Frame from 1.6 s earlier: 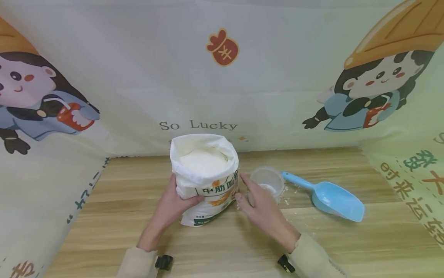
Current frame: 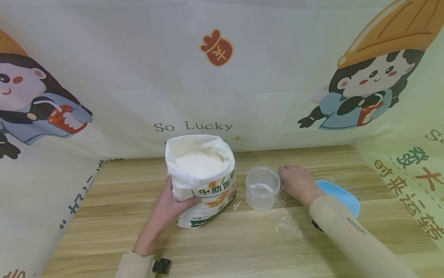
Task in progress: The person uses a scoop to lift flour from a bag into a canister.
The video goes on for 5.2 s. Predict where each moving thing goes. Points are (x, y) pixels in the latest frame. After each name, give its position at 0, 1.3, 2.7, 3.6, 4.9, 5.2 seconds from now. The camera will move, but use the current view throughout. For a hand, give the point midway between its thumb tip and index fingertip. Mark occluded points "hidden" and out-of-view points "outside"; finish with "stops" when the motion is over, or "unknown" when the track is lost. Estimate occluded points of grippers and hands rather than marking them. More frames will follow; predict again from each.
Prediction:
light blue plastic scoop: (331, 193) (326, 191) (320, 188) (323, 182) (258, 149) (239, 143)
right hand: (272, 175) (293, 210) (322, 202) (327, 190) (273, 155) (259, 148)

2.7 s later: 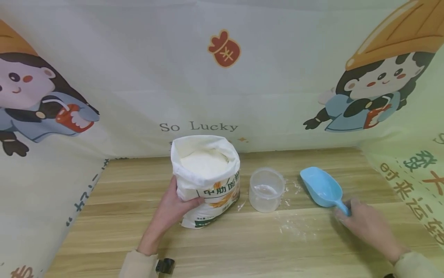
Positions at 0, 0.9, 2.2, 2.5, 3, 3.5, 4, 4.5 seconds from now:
light blue plastic scoop: (325, 191) (329, 184) (265, 151) (247, 145) (230, 155) (230, 162) (225, 164) (221, 164)
right hand: (327, 204) (332, 192) (279, 156) (265, 149) (242, 151) (241, 157) (233, 163) (230, 165)

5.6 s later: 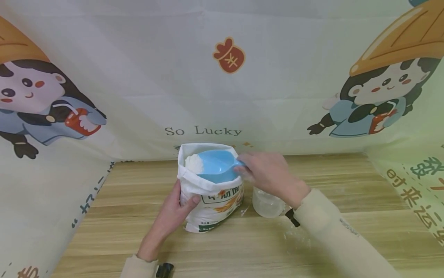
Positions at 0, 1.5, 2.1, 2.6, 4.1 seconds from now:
light blue plastic scoop: (219, 165) (241, 157) (256, 155) (280, 156) (304, 184)
right hand: (232, 169) (254, 164) (270, 163) (292, 166) (312, 184)

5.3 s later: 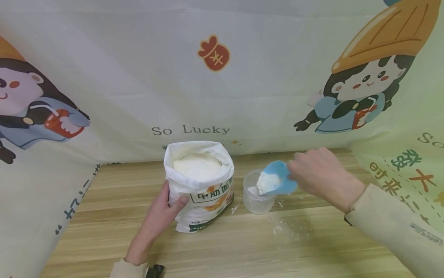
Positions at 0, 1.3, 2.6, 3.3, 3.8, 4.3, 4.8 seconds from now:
light blue plastic scoop: (280, 178) (269, 174) (270, 159) (240, 155) (234, 155) (232, 161) (229, 165)
right hand: (286, 175) (282, 169) (287, 162) (260, 158) (253, 157) (246, 159) (240, 162)

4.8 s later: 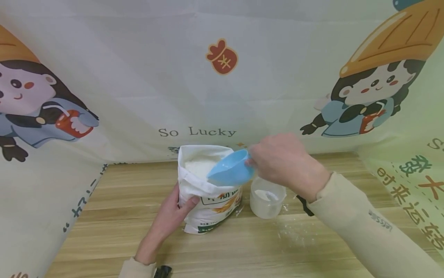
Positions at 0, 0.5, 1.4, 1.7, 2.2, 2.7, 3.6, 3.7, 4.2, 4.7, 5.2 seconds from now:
light blue plastic scoop: (235, 168) (231, 170) (223, 169) (222, 169) (219, 169) (215, 167) (216, 163) (217, 163) (222, 163) (229, 161) (237, 158)
right hand: (246, 164) (242, 169) (233, 171) (233, 171) (230, 171) (226, 170) (229, 168) (230, 168) (235, 167) (243, 166) (251, 164)

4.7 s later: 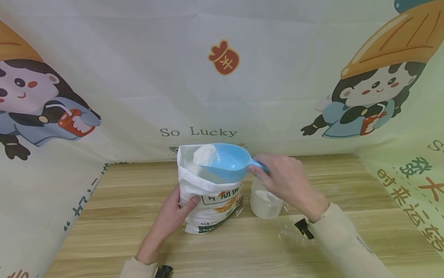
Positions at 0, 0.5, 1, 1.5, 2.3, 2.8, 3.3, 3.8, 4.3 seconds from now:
light blue plastic scoop: (230, 161) (238, 158) (249, 156) (270, 157) (299, 175) (303, 184) (301, 187) (300, 188) (298, 186)
right hand: (244, 166) (252, 164) (263, 162) (282, 165) (308, 179) (312, 186) stops

